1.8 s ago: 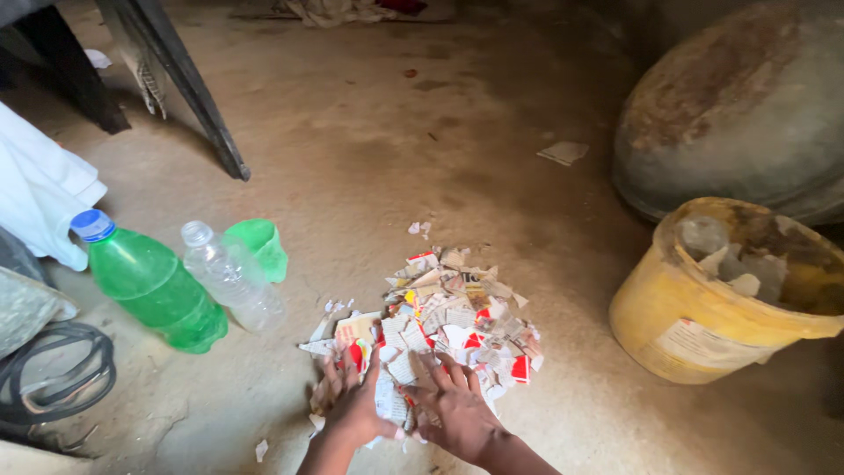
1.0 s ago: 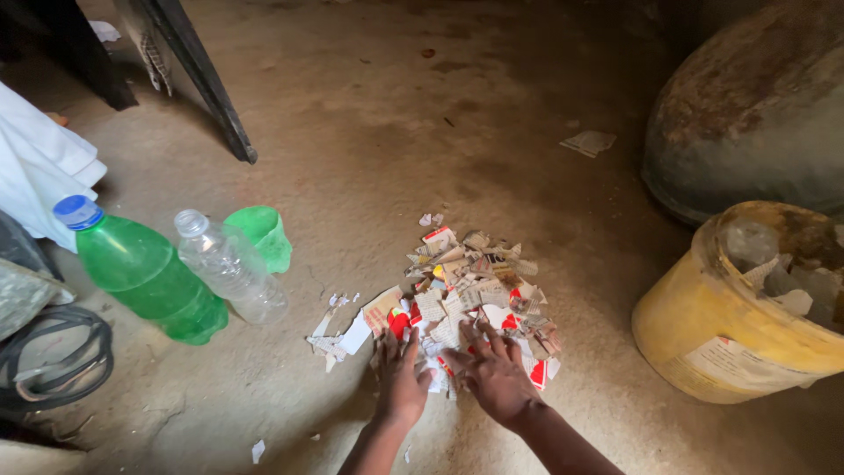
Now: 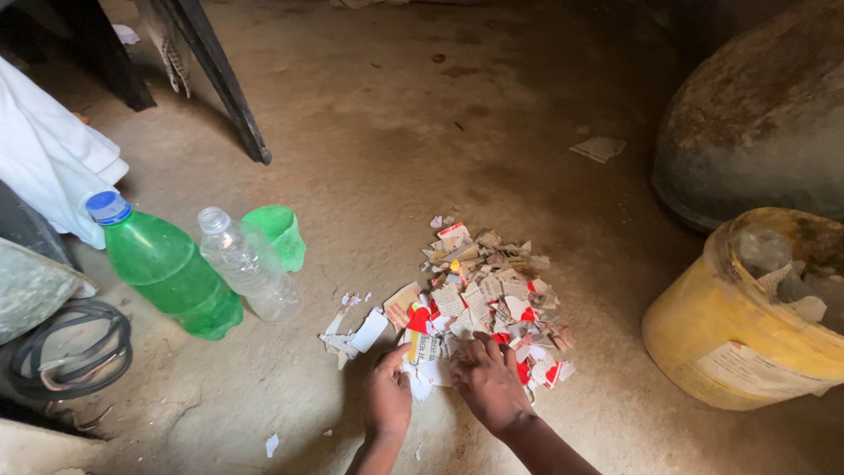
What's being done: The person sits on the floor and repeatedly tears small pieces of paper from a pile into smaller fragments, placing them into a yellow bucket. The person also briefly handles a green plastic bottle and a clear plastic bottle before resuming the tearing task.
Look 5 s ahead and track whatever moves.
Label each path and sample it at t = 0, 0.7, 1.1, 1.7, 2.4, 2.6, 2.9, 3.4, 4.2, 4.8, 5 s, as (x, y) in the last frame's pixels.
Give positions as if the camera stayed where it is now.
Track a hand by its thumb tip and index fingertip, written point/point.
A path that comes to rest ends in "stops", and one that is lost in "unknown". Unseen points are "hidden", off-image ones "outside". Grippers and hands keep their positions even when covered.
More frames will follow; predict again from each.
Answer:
white rectangular paper piece: (369, 330) (369, 330) (369, 330) (369, 330) (369, 330) (368, 332) (372, 332) (389, 312) (413, 319) stops
left hand: (405, 375)/(406, 344) (416, 397)/(392, 385) (413, 382)/(399, 384) (412, 374)/(408, 365) (349, 359)/(344, 349) (348, 349)/(339, 337) (360, 349)/(352, 342) (400, 323)/(393, 325) (390, 316)/(392, 301) (386, 334)/(386, 315) (400, 341)/(396, 319)
right hand: (457, 385)/(453, 368) (468, 361)/(464, 348) (482, 348)/(479, 340) (473, 373)/(463, 361) (459, 358)/(455, 357) (453, 354)/(448, 348) (457, 350)/(445, 335) (448, 341)/(432, 319) (425, 325)/(437, 327) (427, 324)/(434, 322) (427, 325)/(431, 322)

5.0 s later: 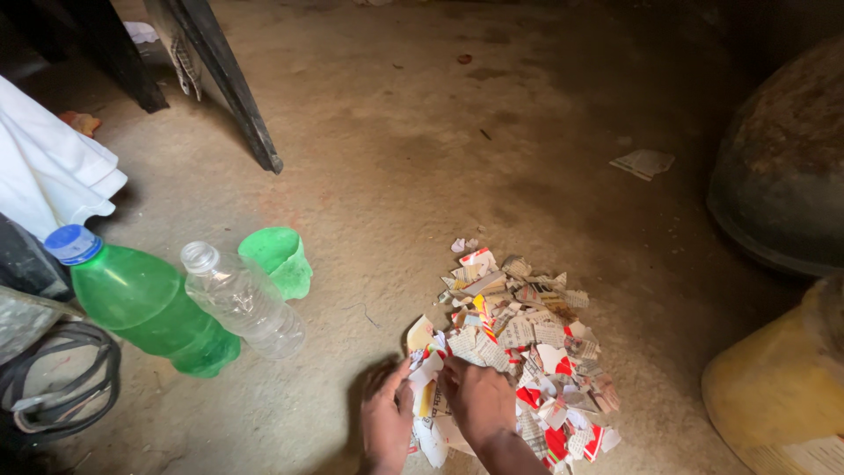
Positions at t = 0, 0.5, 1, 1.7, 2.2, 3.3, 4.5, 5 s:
red and white paper strip: hidden (424, 375) (476, 362) (669, 343) outside hidden hidden hidden
left hand: (409, 387)/(406, 360) (398, 385)/(402, 372) (449, 364)/(457, 350) (622, 345)/(631, 316) outside outside (511, 406)/(513, 381) (501, 399)/(499, 362)
right hand: (442, 374)/(446, 369) (450, 389)/(444, 376) (498, 369)/(501, 346) (721, 352)/(720, 327) outside outside (567, 454)/(540, 431) (534, 408)/(523, 377)

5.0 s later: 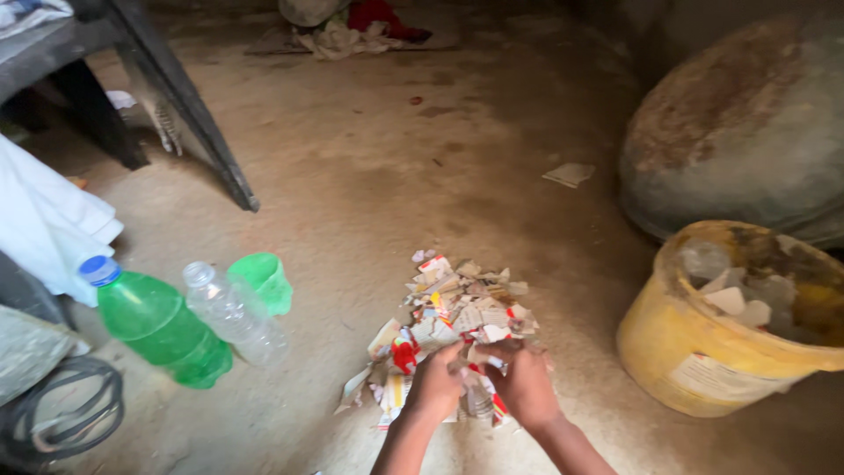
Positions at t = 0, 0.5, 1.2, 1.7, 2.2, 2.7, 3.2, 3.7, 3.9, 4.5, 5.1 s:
small white paper scrap with red mark: (475, 359) (463, 312) (440, 289) (463, 294) (460, 282) (439, 263) (485, 268) (633, 271) (698, 272) (781, 291) hidden
left hand: (464, 370)/(461, 341) (458, 321)/(461, 320) (435, 299)/(440, 294) (458, 301)/(458, 294) (447, 283)/(451, 269) (428, 263)/(432, 245) (475, 267)/(482, 254) (632, 296)/(635, 251) (695, 301)/(696, 245) (734, 337)/(750, 273) (693, 364)/(713, 302)
right hand: (488, 369)/(478, 347) (469, 316)/(468, 312) (473, 299)/(473, 294) (476, 299)/(475, 296) (471, 295)/(473, 281) (446, 276)/(446, 269) (499, 279)/(495, 274) (641, 277)/(635, 270) (701, 278)/(696, 271) (799, 302)/(791, 283) (739, 311)/(744, 286)

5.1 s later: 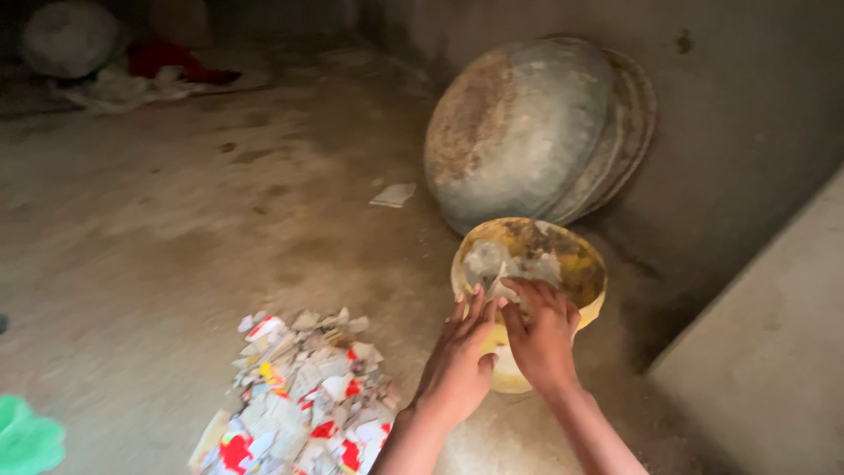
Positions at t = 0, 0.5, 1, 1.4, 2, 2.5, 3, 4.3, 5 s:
small white paper scrap: hidden hidden hidden hidden (346, 423) (326, 397) (322, 365) (502, 294) hidden
left hand: (489, 360)/(490, 300) (337, 437)/(345, 412) outside/(349, 441) outside/(358, 439) (337, 451)/(333, 407) (316, 402)/(309, 400) (310, 375)/(307, 365) (484, 297)/(480, 288) (512, 314)/(507, 277)
right hand: (505, 304)/(504, 282) (381, 411)/(369, 400) (369, 469)/(356, 445) (369, 460)/(366, 436) (357, 425)/(356, 419) (338, 405)/(336, 376) (340, 367)/(332, 355) (516, 291)/(516, 284) (548, 299)/(539, 279)

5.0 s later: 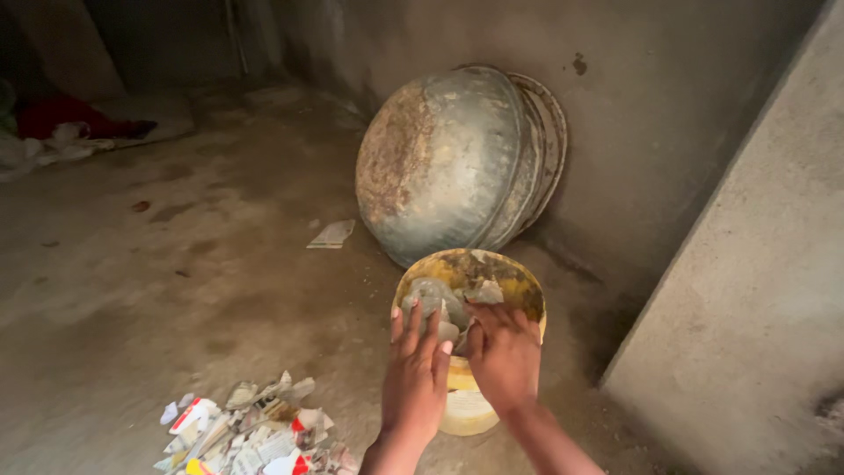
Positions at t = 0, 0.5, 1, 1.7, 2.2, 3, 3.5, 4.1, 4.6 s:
tiny paper scrap: hidden hidden hidden hidden outside (327, 430) (394, 349) hidden hidden
left hand: (446, 347)/(437, 309) (386, 411)/(369, 350) outside/(333, 473) outside outside (318, 436)/(315, 427) (385, 372)/(386, 347) (455, 378)/(441, 322) (457, 405)/(428, 327)
right hand: (478, 326)/(469, 307) (415, 381)/(422, 329) outside outside outside (346, 426)/(331, 417) (412, 348)/(402, 337) (458, 332)/(448, 313) (442, 343)/(439, 321)

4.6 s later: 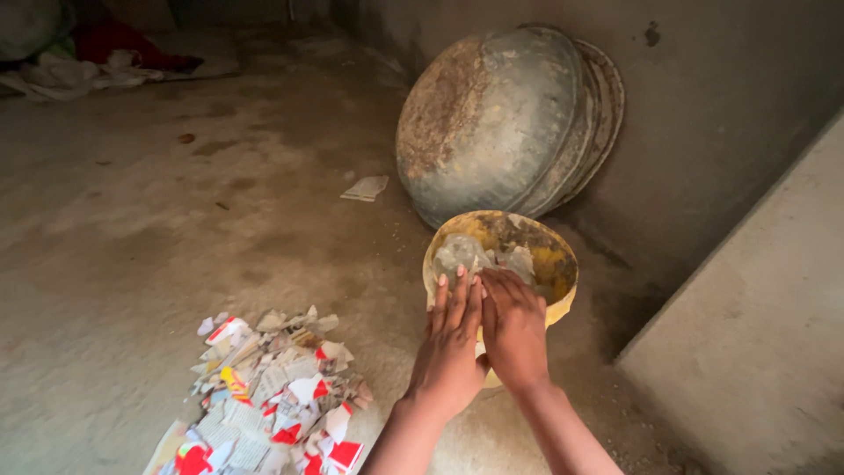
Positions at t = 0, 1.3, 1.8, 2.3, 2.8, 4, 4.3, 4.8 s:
left hand: (492, 357)/(474, 278) (57, 450)/(45, 410) outside outside outside outside outside outside
right hand: (486, 295)/(484, 275) outside/(89, 454) outside outside outside outside outside outside

